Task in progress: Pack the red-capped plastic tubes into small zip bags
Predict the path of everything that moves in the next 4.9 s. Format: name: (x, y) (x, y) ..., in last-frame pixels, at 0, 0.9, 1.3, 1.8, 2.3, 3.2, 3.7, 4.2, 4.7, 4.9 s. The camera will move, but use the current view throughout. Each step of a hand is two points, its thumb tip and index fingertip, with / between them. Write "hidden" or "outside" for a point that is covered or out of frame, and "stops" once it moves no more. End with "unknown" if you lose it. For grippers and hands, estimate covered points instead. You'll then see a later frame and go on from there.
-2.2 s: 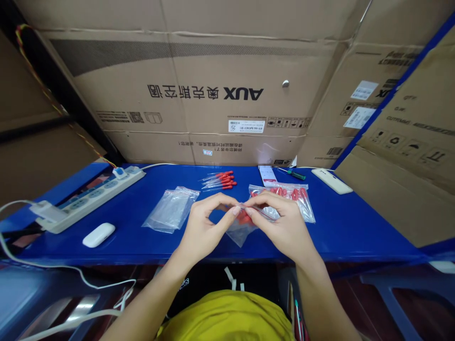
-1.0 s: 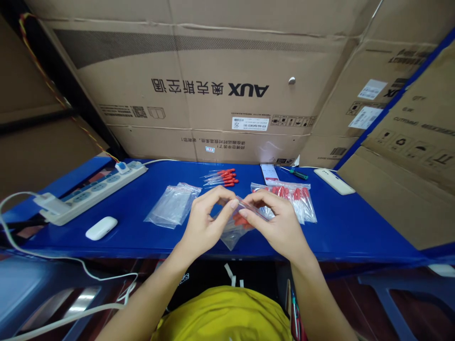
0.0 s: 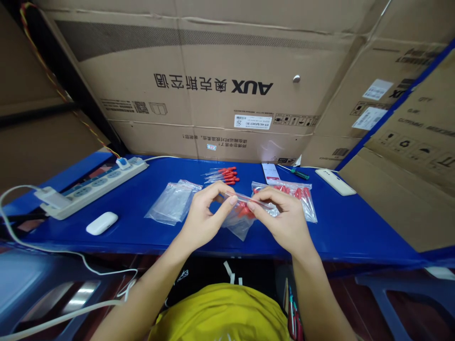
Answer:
left hand: (238, 197)/(234, 203) (242, 206)/(241, 207) (238, 200)/(237, 207) (238, 199)/(237, 206) (240, 206)/(238, 211) (233, 195)/(229, 200) (239, 203)/(237, 206) (238, 203)/(237, 207) (238, 202)/(236, 208) (235, 198)/(232, 203)

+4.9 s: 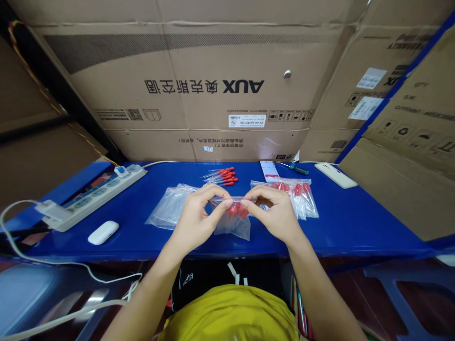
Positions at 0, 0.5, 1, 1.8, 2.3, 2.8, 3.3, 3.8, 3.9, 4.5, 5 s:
zip bag of red-capped tubes: (233, 219) (234, 219) (234, 207) (329, 202) (322, 203) (325, 206) stops
clear zip bag: (175, 204) (175, 204) (175, 204) (175, 204) (175, 204) (175, 204) (175, 204) (175, 204) (192, 204) (193, 196) hidden
bunch of red-capped tubes: hidden hidden hidden hidden hidden (220, 181) (220, 181) (222, 177) (224, 176) (226, 174) (238, 165)
left hand: (232, 199)/(230, 205) (233, 199)/(230, 206) (227, 192)/(223, 199) (192, 182)/(190, 179) (174, 196)/(167, 190) (173, 194)/(173, 187) (191, 199)/(187, 193) (198, 197)/(191, 186) (198, 198)/(191, 186) (196, 195)/(193, 182) (211, 188)/(206, 177)
right hand: (240, 201)/(243, 206) (240, 201)/(241, 204) (241, 200)/(243, 192) (321, 185)/(326, 190) (319, 183)/(322, 183) (230, 194)/(228, 190) (229, 182)/(222, 180) (228, 180)/(223, 180) (228, 179)/(224, 178) (223, 176)/(221, 175) (237, 164)/(230, 159)

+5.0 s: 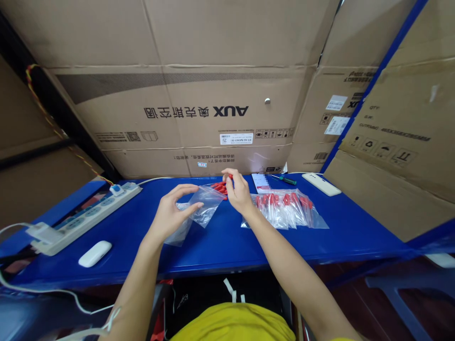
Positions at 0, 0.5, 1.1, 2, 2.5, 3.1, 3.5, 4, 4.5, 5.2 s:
bunch of red-capped tubes: (227, 180) (219, 192) (218, 194) (219, 192) (218, 198) (239, 179) (223, 188) (208, 194) (204, 198) (201, 201)
left hand: (205, 202)/(200, 191) (204, 196)/(200, 186) (202, 198)/(202, 194) (210, 208)/(208, 186) (210, 215)/(208, 194) (215, 213)/(207, 189) (223, 212)/(212, 192) (215, 208)/(206, 189) (211, 208)/(206, 190) (209, 207)/(205, 188)
right hand: (228, 178)/(221, 174) (210, 195)/(209, 198) (210, 195)/(211, 195) (210, 195)/(210, 194) (210, 199)/(204, 196) (257, 159)/(247, 176) (236, 168)/(228, 181) (216, 185)/(217, 186) (212, 195)/(211, 195) (227, 198)/(224, 197)

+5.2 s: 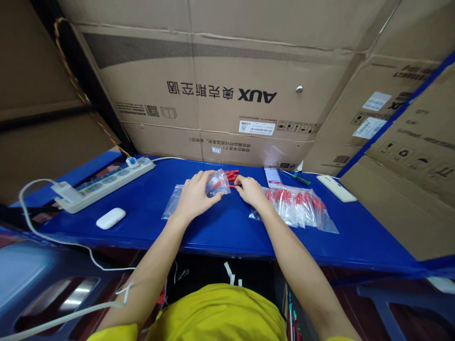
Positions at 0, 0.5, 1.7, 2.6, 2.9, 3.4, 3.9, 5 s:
clear zip bag: (217, 184) (212, 180) (219, 187) (219, 197) (218, 194) (218, 190) (218, 189) (215, 186)
red-capped plastic tube: (232, 186) (242, 166) (223, 182) hidden hidden hidden hidden hidden
left hand: (219, 192)/(218, 173) (218, 188)/(211, 172) (226, 197)/(223, 175) (223, 187)/(218, 195) (220, 185)/(217, 194) (216, 183)/(213, 191) (216, 184)/(215, 186) (216, 180)/(213, 179)
right hand: (237, 187)/(234, 185) (255, 161)/(252, 162) (221, 184)/(224, 182) (227, 187)/(228, 186) (225, 190)/(229, 189) (225, 191)/(229, 191) (227, 195)/(225, 190) (228, 188)/(227, 184)

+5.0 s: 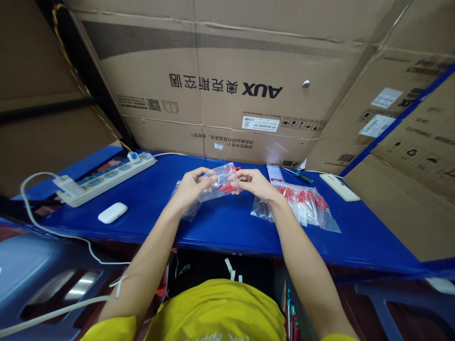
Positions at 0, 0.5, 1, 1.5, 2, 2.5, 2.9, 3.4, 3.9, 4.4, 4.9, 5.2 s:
clear zip bag: (217, 183) (212, 164) (201, 173) (201, 172) (191, 174) (199, 172) (209, 174) (209, 173) (204, 176) stops
red-capped plastic tube: hidden hidden (232, 178) (235, 182) (233, 173) (228, 174) (221, 176) (218, 178) hidden hidden hidden hidden
red-capped plastic tube: hidden hidden hidden hidden hidden hidden hidden hidden (232, 174) (234, 175) (248, 165) (234, 168)
left hand: (219, 176)/(215, 176) (205, 162)/(213, 157) (202, 171)/(202, 167) (201, 173)/(200, 169) (189, 177)/(188, 169) (201, 177)/(197, 166) (212, 177)/(212, 164) (213, 177)/(213, 163) (204, 176)/(202, 166) stops
right hand: (230, 185)/(230, 181) (227, 174)/(227, 170) (240, 182)/(237, 178) (244, 182)/(238, 181) (247, 175)/(243, 173) (240, 177)/(237, 175) (228, 177)/(228, 177) (224, 179)/(223, 179) (240, 179)/(236, 174) (241, 177)/(238, 172) (260, 160)/(261, 158) (243, 165)/(247, 164)

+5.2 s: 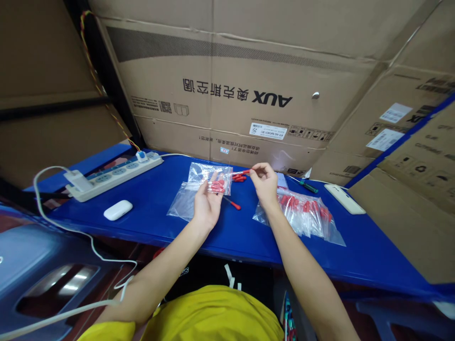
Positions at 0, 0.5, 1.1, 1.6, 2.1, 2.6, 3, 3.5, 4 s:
clear zip bag: (210, 179) (215, 179) (215, 178) (207, 178) (205, 178) (200, 180) (204, 178) (216, 180) (218, 181)
red-capped plastic tube: (240, 173) (228, 176) (224, 178) hidden hidden hidden hidden hidden hidden
red-capped plastic tube: (231, 203) (231, 203) (231, 203) (231, 203) (226, 202) (245, 168) (238, 172) (226, 175) (224, 177)
left hand: (208, 180)/(208, 170) (214, 180)/(216, 170) (216, 180)/(218, 170) (206, 177)/(207, 169) (202, 177)/(204, 169) (197, 182)/(200, 172) (201, 179)/(202, 170) (215, 178)/(217, 170) (217, 178)/(219, 169)
right hand: (250, 170)/(254, 170) (237, 178)/(238, 179) (234, 181)/(233, 180) (226, 197)/(234, 197) (234, 209)/(232, 208) (256, 172)/(257, 171) (246, 176)/(247, 175) (237, 176)/(239, 177) (238, 177)/(236, 178)

